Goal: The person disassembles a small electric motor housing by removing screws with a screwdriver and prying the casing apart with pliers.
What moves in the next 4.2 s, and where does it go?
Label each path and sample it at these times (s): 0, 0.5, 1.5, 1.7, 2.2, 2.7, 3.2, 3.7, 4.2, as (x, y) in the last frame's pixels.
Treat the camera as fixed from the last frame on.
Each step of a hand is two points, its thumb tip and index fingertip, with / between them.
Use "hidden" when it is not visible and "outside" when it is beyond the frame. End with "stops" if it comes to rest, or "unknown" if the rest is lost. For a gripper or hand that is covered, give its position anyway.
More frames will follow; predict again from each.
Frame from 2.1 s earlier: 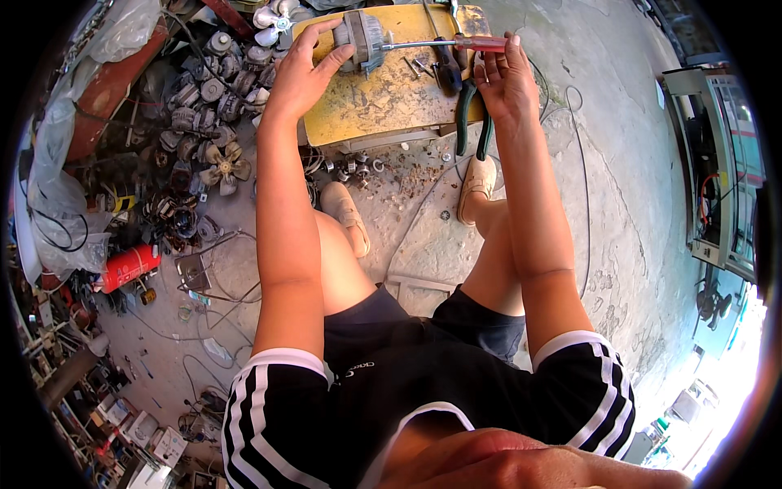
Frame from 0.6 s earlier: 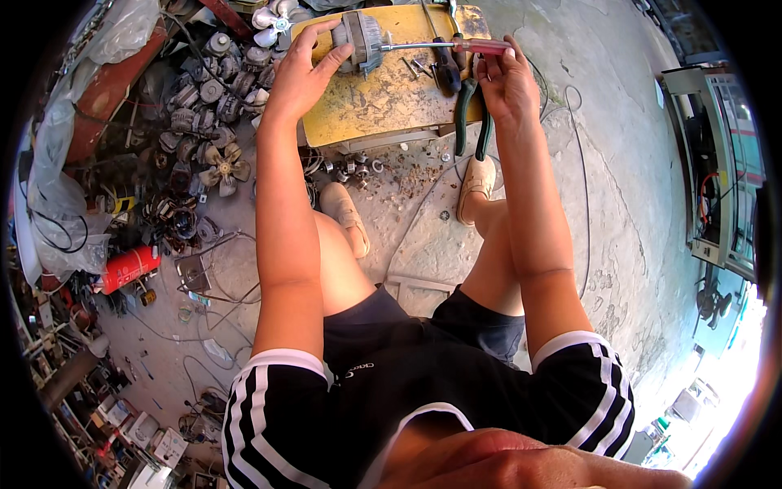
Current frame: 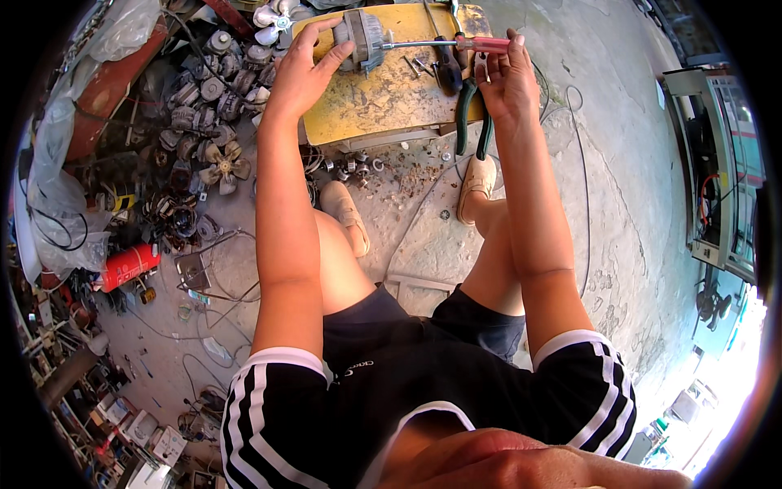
right hand: (513, 41)/(508, 33) (510, 42)/(506, 35) (504, 43)/(501, 39) (506, 43)/(501, 40) (518, 43)/(503, 39) (516, 39)/(498, 37) (514, 36)/(510, 25) (521, 31)/(508, 20) (500, 36)/(488, 45)

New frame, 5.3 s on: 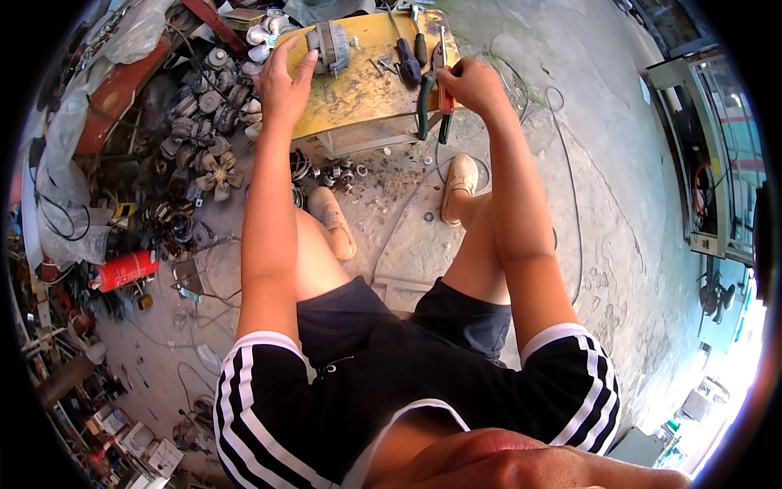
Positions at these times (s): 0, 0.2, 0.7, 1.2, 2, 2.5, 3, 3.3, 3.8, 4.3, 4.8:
small gray electric motor: (329, 48) (330, 47) (328, 47) (329, 47) (328, 47) (327, 42) (329, 46) (326, 42) (329, 41) (324, 43) (302, 51)
red-handled screwdriver: (445, 73) (437, 72) (439, 73) (425, 79) stops
black-handled screwdriver: (404, 51) (404, 51) (404, 51) (404, 51) (404, 51) (404, 51) (404, 51) (404, 51) (404, 51) (404, 47) (397, 24)
long metal motor screw: hidden hidden hidden hidden (335, 65) (337, 66) (396, 62) stops
left hand: (316, 53)/(296, 38) (312, 58)/(299, 49) (314, 59)/(300, 49) (317, 62)/(305, 50) (306, 63)/(300, 59) (328, 69)/(321, 60) (311, 41)/(298, 34) (358, 46)/(296, 22) (358, 50)/(290, 20) (347, 52)/(296, 41) (279, 45)/(297, 48)
right hand: (438, 70)/(455, 74) (426, 76)/(451, 73) (423, 83)/(459, 74) (416, 51)/(428, 38) (352, 70)/(352, 52) (352, 64)/(353, 60) (404, 48)/(402, 43) (465, 19)/(461, 10) (457, 28)/(460, 24) (400, 49)/(423, 48) (408, 27)/(404, 41)

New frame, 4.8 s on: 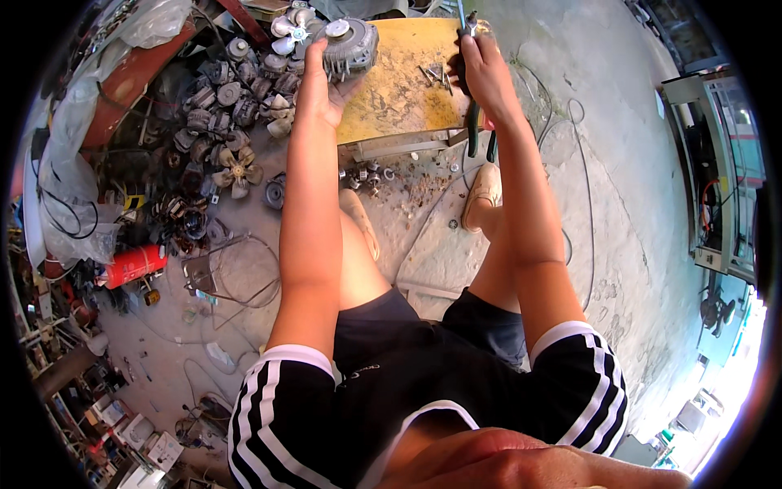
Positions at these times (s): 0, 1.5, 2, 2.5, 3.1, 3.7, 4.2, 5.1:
small gray electric motor: (346, 49) (406, 50) (392, 42) (390, 69) (390, 90) (390, 85) (383, 84) (376, 81)
black-handled screwdriver: (463, 37) (399, 105) (412, 127) (429, 155) (429, 168) (439, 173) (442, 169) (441, 156)
left hand: (324, 40)/(339, 45) (380, 35)/(409, 44) (365, 32)/(394, 35) (385, 60)/(370, 59) (406, 86)/(378, 45) (408, 105)/(393, 55) (402, 111)/(387, 54) (402, 95)/(375, 56)
right hand: (464, 38)/(455, 51) (472, 97)/(473, 76) (461, 119)/(467, 90) (459, 154)/(464, 124) (440, 168)/(438, 149) (434, 179)/(428, 154) (430, 175)/(421, 150) (424, 164)/(418, 141)

